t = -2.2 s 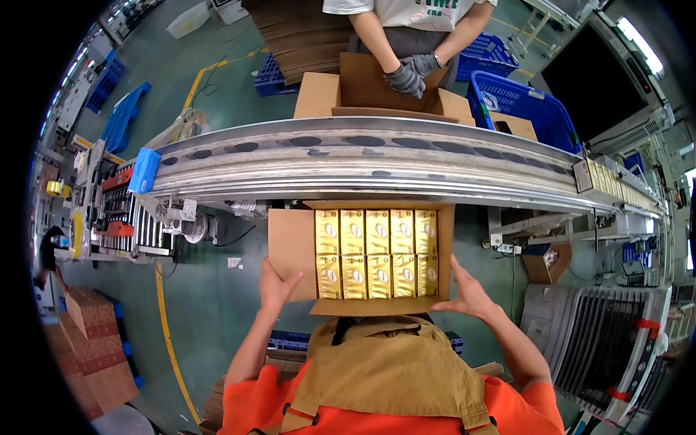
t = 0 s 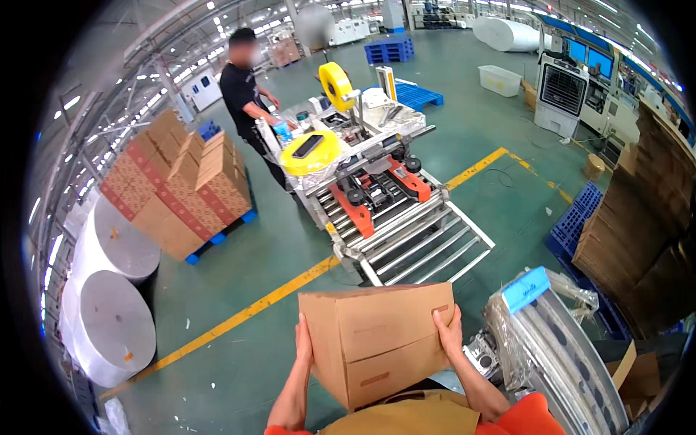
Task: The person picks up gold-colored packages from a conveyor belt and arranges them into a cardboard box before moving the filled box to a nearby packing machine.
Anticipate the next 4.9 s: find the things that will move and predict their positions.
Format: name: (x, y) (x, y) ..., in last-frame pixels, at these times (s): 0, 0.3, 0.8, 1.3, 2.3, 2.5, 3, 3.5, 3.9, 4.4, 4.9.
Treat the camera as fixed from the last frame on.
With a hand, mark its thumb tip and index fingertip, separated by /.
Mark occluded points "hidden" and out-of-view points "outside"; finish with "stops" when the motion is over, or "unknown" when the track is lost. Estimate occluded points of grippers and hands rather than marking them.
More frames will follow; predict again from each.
cardboard box of gold packages: (378, 339) (405, 249) (412, 183) (390, 159) (392, 184) hidden hidden hidden hidden hidden hidden
left hand: (302, 309)/(314, 311) (362, 230)/(368, 238) (424, 208)/(424, 195) (395, 193)/(394, 180) outside outside outside outside outside outside outside
right hand: (435, 309)/(457, 300) (463, 273)/(482, 280) (447, 235)/(462, 248) (416, 200)/(430, 212) outside outside unknown

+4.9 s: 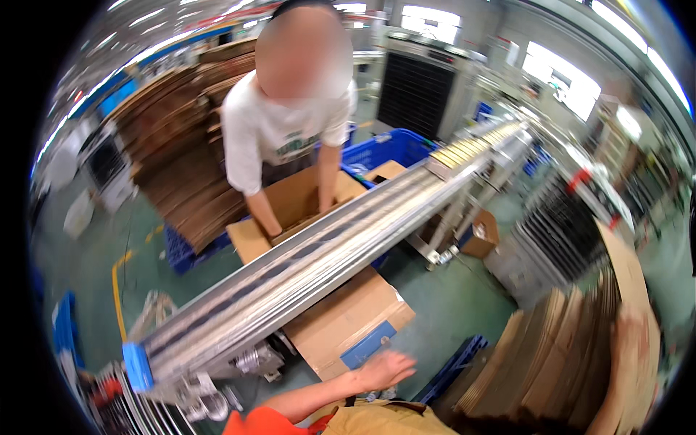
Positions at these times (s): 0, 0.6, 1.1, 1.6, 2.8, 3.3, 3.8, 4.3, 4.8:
brown cardboard box with red print: (633, 326) (412, 307) (357, 295) (357, 284) (371, 317) (344, 332) (362, 306) (361, 316) (357, 314)
left hand: (410, 374)/(412, 363) (365, 341)/(358, 338) (317, 330)/(302, 329) (282, 342)/(267, 353) (349, 335)/(327, 327) (289, 384)/(303, 376) (323, 328)/(302, 333) (285, 363)/(288, 364) (303, 339)/(296, 342)
right hand: (613, 321)/(619, 311) (453, 282)/(458, 274) (391, 270)/(379, 250) (416, 276)/(419, 269) (395, 257)/(392, 267) (403, 299)/(391, 291) (363, 320)/(355, 293) (410, 265)/(405, 275) (390, 276)/(391, 267)

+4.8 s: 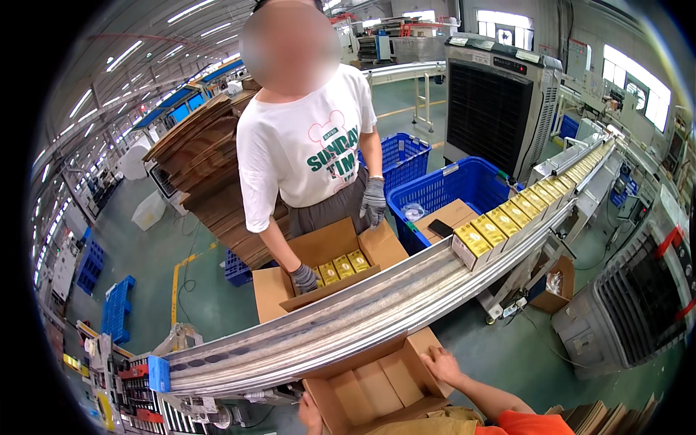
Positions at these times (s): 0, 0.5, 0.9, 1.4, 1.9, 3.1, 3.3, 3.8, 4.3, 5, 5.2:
left hand: (313, 395)/(308, 393) (321, 392)/(313, 390) (319, 391)/(311, 388) (323, 390)/(313, 390) (331, 386)/(322, 384) (318, 391)/(309, 387) (317, 392)/(308, 390) (319, 392)/(309, 389) (320, 391)/(311, 389) (323, 391)/(316, 389) (324, 392)/(317, 392)
right hand: (423, 359)/(431, 346) (414, 354)/(421, 355) (413, 354)/(421, 354) (417, 352)/(424, 354) (423, 347)/(432, 347) (412, 355)/(420, 357) (410, 355)/(419, 357) (413, 355)/(420, 356) (414, 354)/(422, 356) stops

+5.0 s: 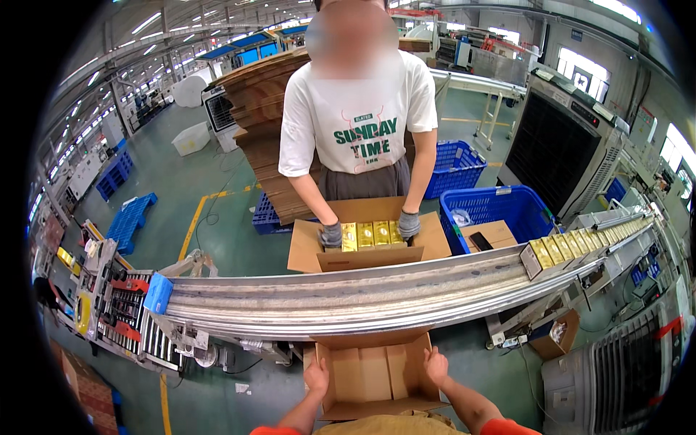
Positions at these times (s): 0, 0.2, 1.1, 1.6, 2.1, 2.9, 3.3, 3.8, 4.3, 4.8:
right hand: (426, 350)/(432, 354) (425, 351)/(432, 354) (423, 352)/(429, 355) (421, 351)/(427, 354) (424, 351)/(431, 354) (425, 351)/(431, 355) (424, 351)/(430, 355) (424, 351)/(430, 355) (423, 351)/(430, 353) (494, 306)/(497, 306)

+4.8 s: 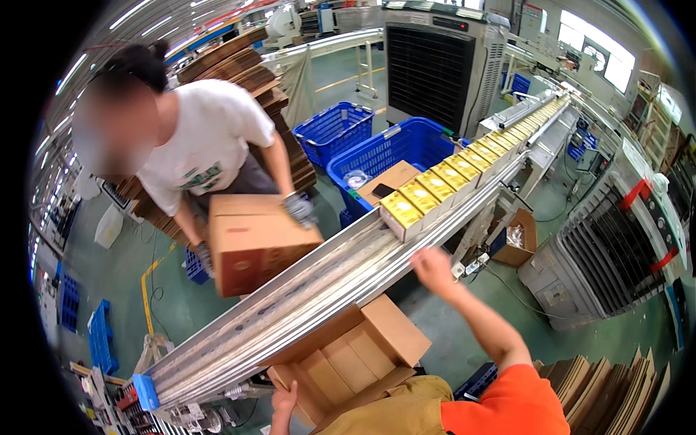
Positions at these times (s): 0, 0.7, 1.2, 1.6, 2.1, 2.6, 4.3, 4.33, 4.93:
row of five gold packages: (433, 191) (365, 239) (282, 356) (359, 377) (352, 371) (353, 381) stops
row of five gold packages: hidden (465, 173) (465, 173) (465, 173) (465, 173) (441, 192) (347, 358) (345, 359) (338, 353)
row of five gold packages: hidden hidden hidden hidden (495, 142) (495, 142) (495, 142) (495, 142) (457, 183)
left hand: (292, 384)/(277, 382) (326, 268)/(314, 267) (288, 382)/(261, 365) (351, 394)/(328, 393) (351, 402)/(342, 392) (364, 315)/(361, 306) (334, 373)/(321, 364) (334, 377)/(322, 368) (360, 360)/(358, 357)
right hand: (413, 260)/(417, 258) (395, 223)/(414, 208) (355, 343)/(373, 299) (389, 370)/(398, 359) (369, 365)/(365, 355) (462, 170)/(477, 164) (360, 372)/(362, 360) (356, 371)/(360, 362) (476, 158)/(493, 154)

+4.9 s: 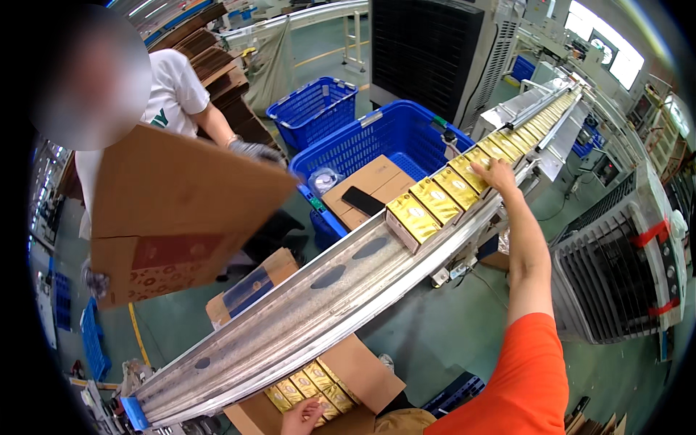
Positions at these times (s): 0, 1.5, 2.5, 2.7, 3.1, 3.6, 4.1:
row of five gold packages: (444, 196) (330, 406) (326, 411) stops
row of five gold packages: (513, 141) (513, 141) (513, 141) (448, 189) (415, 225) (303, 322) (319, 378)
left hand: (322, 411)/(320, 404) (312, 424)/(304, 425) (299, 383)/(296, 382) (290, 383)/(287, 381) (286, 321)/(294, 324) (243, 371)/(223, 360) (293, 399)/(267, 397)
right hand: (471, 166)/(493, 159) (356, 403)/(358, 399) (494, 191)/(492, 187) (492, 162)/(502, 157) (444, 197)/(462, 181) (312, 332)/(330, 293) (324, 381)/(345, 355)

